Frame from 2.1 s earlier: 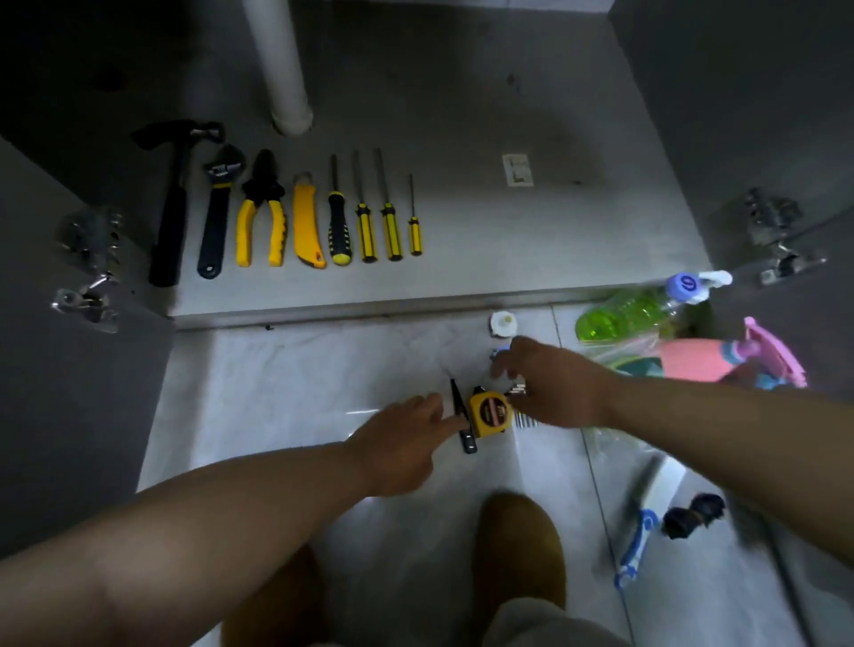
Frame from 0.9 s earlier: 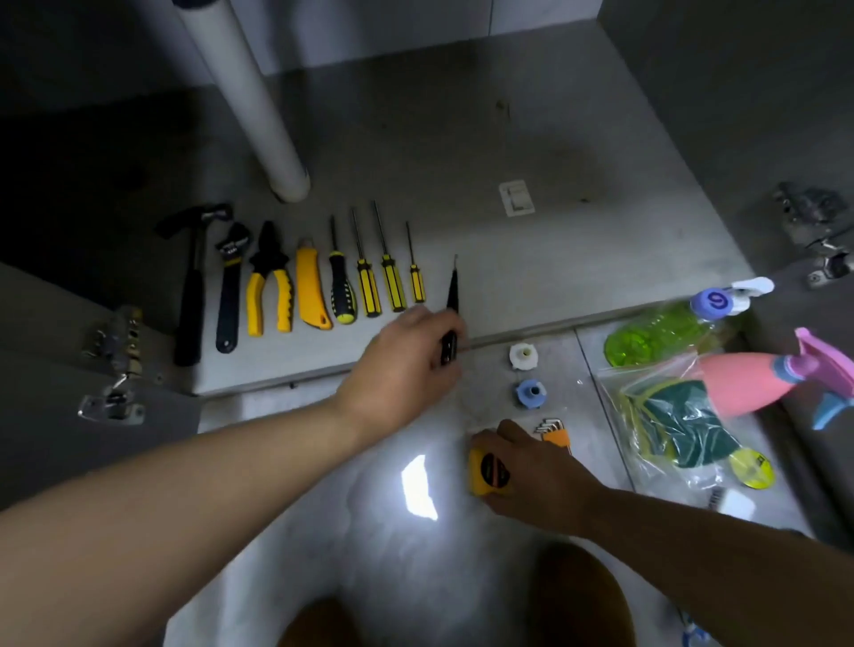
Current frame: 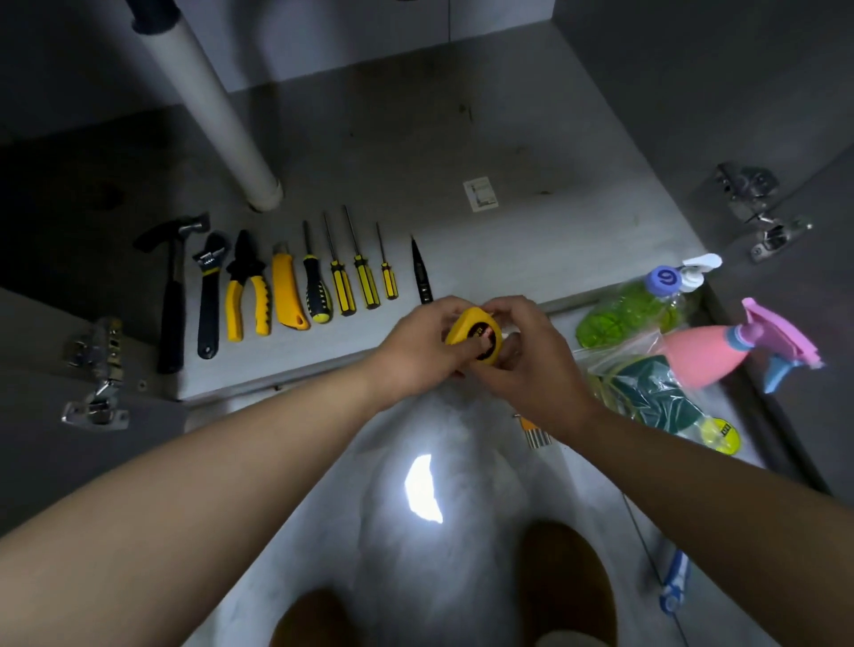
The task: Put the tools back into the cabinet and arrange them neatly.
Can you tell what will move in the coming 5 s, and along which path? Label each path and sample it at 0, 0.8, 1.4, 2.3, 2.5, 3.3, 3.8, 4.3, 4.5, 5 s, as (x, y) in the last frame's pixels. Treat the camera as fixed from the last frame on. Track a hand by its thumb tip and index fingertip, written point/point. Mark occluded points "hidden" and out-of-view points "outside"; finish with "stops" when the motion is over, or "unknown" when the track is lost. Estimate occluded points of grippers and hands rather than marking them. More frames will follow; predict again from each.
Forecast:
yellow tape measure: (475, 335) (417, 338) (331, 219) (362, 206) (373, 176) (382, 191) stops
hex key set in orange holder: (532, 430) (525, 433) (451, 213) hidden hidden (434, 198) stops
small blue plastic fitting: (504, 378) (504, 378) (504, 378) (504, 378) (504, 378) (504, 378) (502, 381) (443, 432) (427, 413) (404, 400)
small white plastic fitting: (498, 344) (498, 344) (498, 344) (498, 344) (498, 344) (498, 344) (498, 344) (498, 344) (498, 344) (486, 365)
left hand: (492, 334)/(484, 320) (426, 333)/(431, 319) (334, 220)/(330, 208) (343, 201)/(342, 199) (310, 208)/(319, 203) (348, 236)/(361, 234) (431, 415)/(443, 416) (458, 459)/(457, 423) (439, 433)/(438, 403) (419, 420)/(410, 393)
right hand: (461, 358)/(483, 312) (524, 447)/(532, 424) (454, 230)/(449, 235) (369, 229)/(350, 175) (373, 200)/(369, 151) (426, 205)/(416, 204) (507, 391)/(503, 378) (456, 435)/(449, 432) (486, 394)/(479, 388) (491, 363)/(489, 352)

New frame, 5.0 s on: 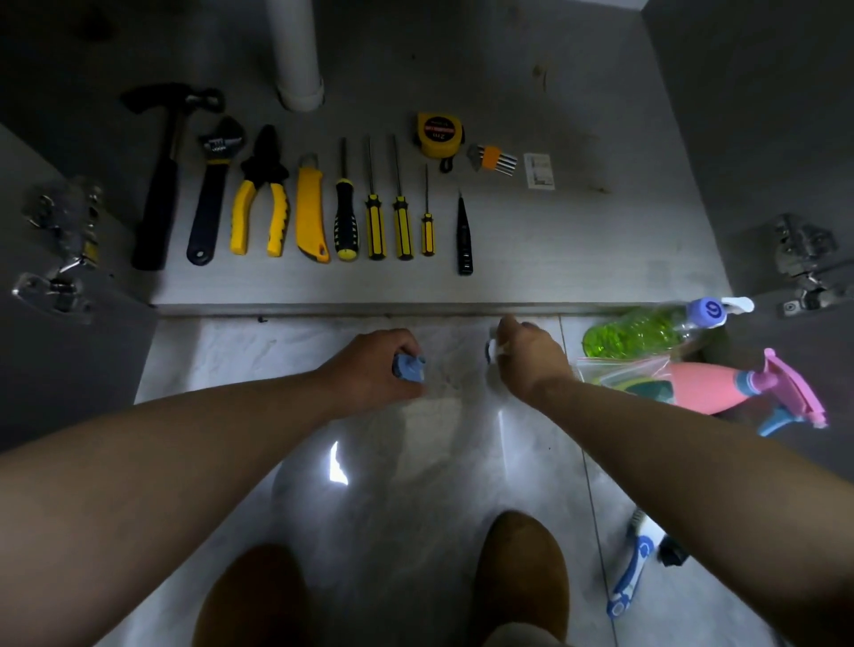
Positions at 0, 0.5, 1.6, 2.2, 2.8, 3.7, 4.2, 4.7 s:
small blue plastic fitting: (410, 367) (467, 316) (472, 234) (501, 241) stops
small white plastic fitting: (494, 351) (536, 244) (499, 190) stops
blue and white scrub brush: (639, 554) (639, 554) (639, 554) (639, 554) (639, 554) (666, 559) (797, 519) (609, 257)
left hand: (423, 391)/(418, 361) (480, 341)/(475, 310) (485, 258)/(469, 224) (456, 263)/(469, 229) (788, 455)/(776, 427) (634, 536)/(638, 529) (810, 471)/(774, 440) (495, 312)/(513, 293)
right hand: (503, 350)/(502, 338) (547, 244)/(541, 240) (481, 232)/(478, 226) (512, 238)/(514, 217) (823, 555)/(804, 547) (615, 560)/(615, 569) (714, 541)/(691, 522) (592, 286)/(603, 290)

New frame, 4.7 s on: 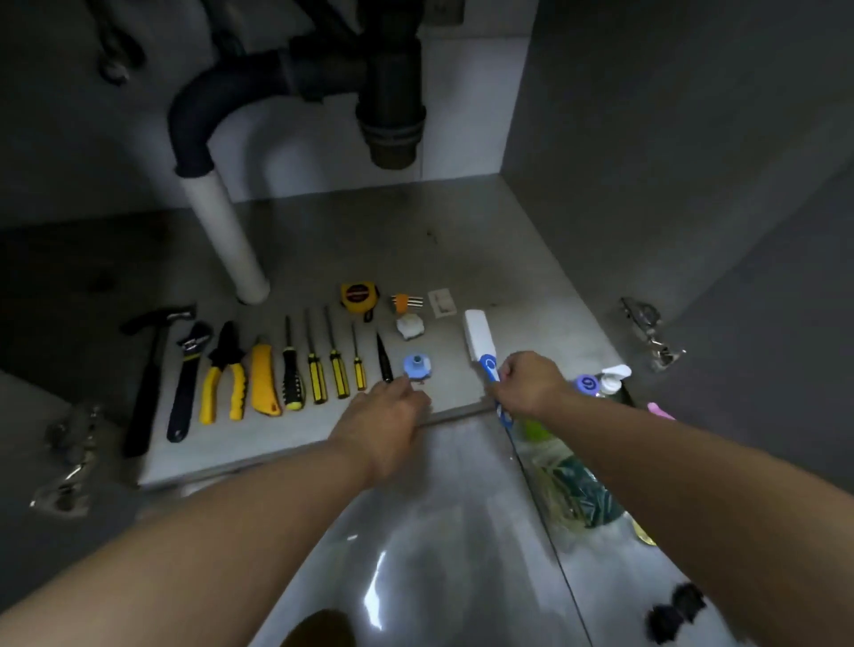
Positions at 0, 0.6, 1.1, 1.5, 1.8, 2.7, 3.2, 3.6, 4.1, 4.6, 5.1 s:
blue and white scrub brush: (488, 363) (456, 343) (456, 343) (456, 343) (456, 343) (456, 343) (456, 343) (456, 343) (449, 339) (452, 330) (453, 332)
bundled black strap: (675, 612) (675, 612) (678, 602) (573, 580) (526, 585) (508, 463) (403, 341) (388, 337) (391, 330) (383, 329) (386, 336)
tape roll with yellow label: (643, 532) (643, 532) (643, 532) (643, 532) (643, 532) (550, 419) (493, 348) (475, 314) stops
left hand: (411, 427)/(426, 407) (422, 473)/(435, 404) (445, 487)/(453, 403) (481, 540)/(504, 496) (530, 595)/(533, 588) (500, 469)/(486, 485) (394, 345)/(403, 373) (376, 341)/(386, 367) (381, 335)/(394, 358) (373, 333)/(386, 359) (375, 342)/(387, 364)
right hand: (489, 386)/(499, 386) (497, 409)/(495, 410) (656, 616)/(660, 597) (579, 598)/(592, 595) (540, 592)/(534, 585) (622, 635)/(636, 642) (487, 360)/(487, 342) (483, 323)/(488, 307) (462, 364)/(447, 377) (455, 343)/(440, 362) (451, 367)/(470, 365)

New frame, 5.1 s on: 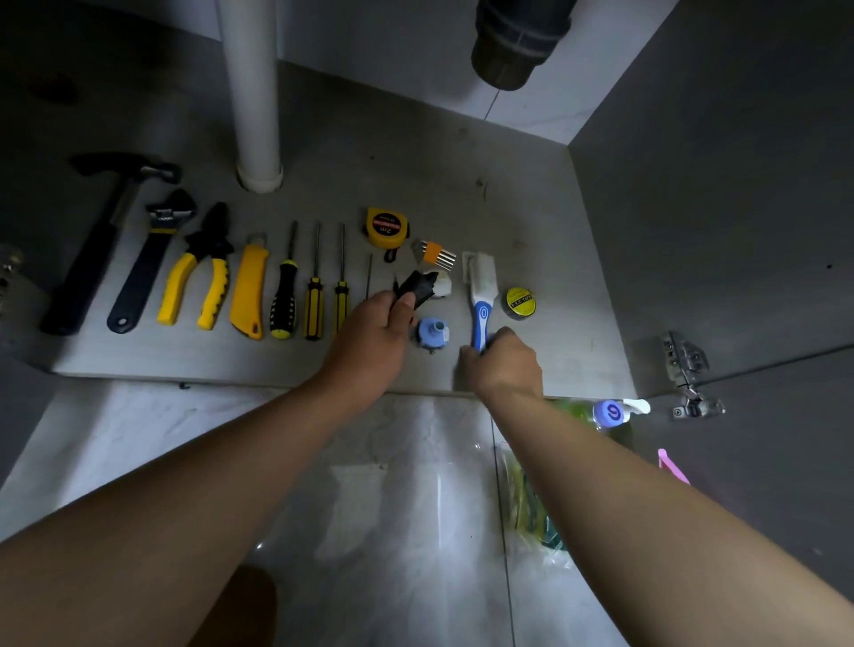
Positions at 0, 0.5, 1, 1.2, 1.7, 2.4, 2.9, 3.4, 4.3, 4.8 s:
bundled black strap: (415, 288) (419, 296) (419, 304) (429, 311) (458, 343) (505, 344) stops
tape roll with yellow label: (519, 302) (519, 302) (516, 296) (507, 282) stops
bagged green and yellow sponges: (532, 510) (532, 510) (532, 510) (532, 510) (532, 510) (532, 510) (532, 510) (539, 502) outside hidden
left hand: (405, 292)/(411, 323) (411, 299)/(414, 330) (413, 308)/(412, 336) (417, 319)/(421, 336) (458, 338)/(457, 334) (439, 431)/(456, 393) (437, 466)/(449, 421) (445, 478)/(441, 432) unknown
right hand: (468, 345)/(488, 349) (461, 351)/(482, 350) (491, 331)/(508, 297) (490, 326)/(503, 278) (478, 358)/(478, 345) (546, 360)/(542, 357) (624, 530)/(620, 535) (532, 507)/(542, 505) outside unknown

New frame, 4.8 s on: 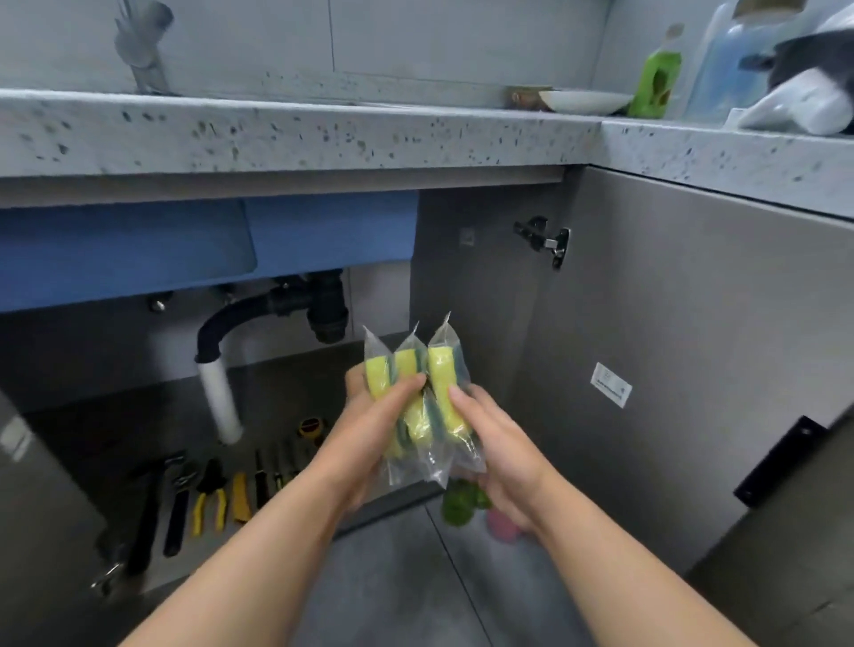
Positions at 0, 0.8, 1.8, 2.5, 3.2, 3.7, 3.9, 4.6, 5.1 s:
bagged green and yellow sponges: (418, 398) (398, 390) (452, 404) (420, 368) (439, 378) (443, 374) (440, 376) (433, 380) (433, 380)
left hand: (424, 376)/(396, 363) (408, 356)/(373, 330) (469, 377)/(448, 374) (417, 361)/(422, 371) (438, 372)/(436, 380) (438, 376)/(435, 379) (424, 367)/(424, 377) (378, 440)/(391, 417) (438, 464)/(444, 437)
right hand: (444, 392)/(428, 388) (411, 384)/(437, 349) (457, 384)/(446, 368) (458, 388)/(461, 388) (448, 402)/(448, 401) (449, 397)/(448, 395) (452, 401)/(448, 401) (450, 442)/(453, 445) (469, 475)/(466, 467)

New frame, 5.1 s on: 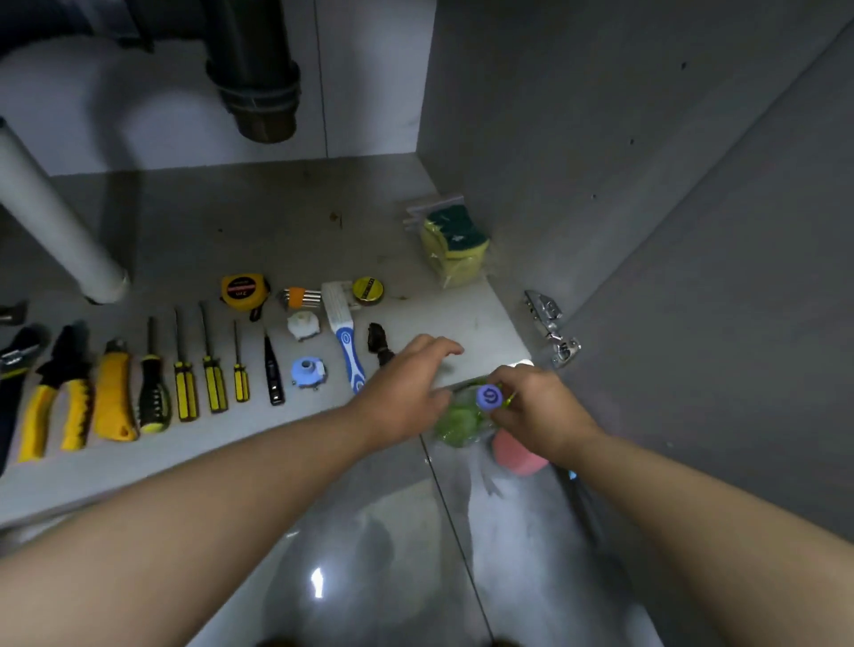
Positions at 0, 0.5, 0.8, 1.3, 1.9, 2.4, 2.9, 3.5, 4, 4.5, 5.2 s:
clear bottle with purple cap: (468, 415) (487, 383) (444, 314) (415, 251) (404, 253) stops
green soap bottle with white pump: (497, 396) (497, 396) (497, 396) (497, 396) (497, 396) (497, 396) (496, 392) (480, 368) (478, 297) stops
pink spray bottle: (519, 451) (519, 451) (519, 451) (519, 451) (528, 443) (471, 436) (396, 372) (380, 364) (366, 367) (386, 357) (449, 325)
left hand: (447, 390)/(461, 347) (499, 448)/(464, 384) (444, 374)/(407, 314) (388, 385)/(393, 373) (452, 418)/(466, 410) (487, 491)/(469, 409) (400, 374)/(384, 349) (385, 367)/(363, 346) (367, 374)/(347, 347) (395, 363)/(361, 333) (392, 393)/(388, 372)
right hand: (494, 410)/(490, 396) (487, 387)/(499, 359) (420, 339)/(443, 314) (398, 266)/(427, 245) (548, 408)/(572, 417) (502, 373)/(494, 384) (511, 390)/(514, 364) (509, 303)/(510, 300) (509, 260)/(514, 259) (505, 263)/(521, 225) (414, 327)/(450, 298)

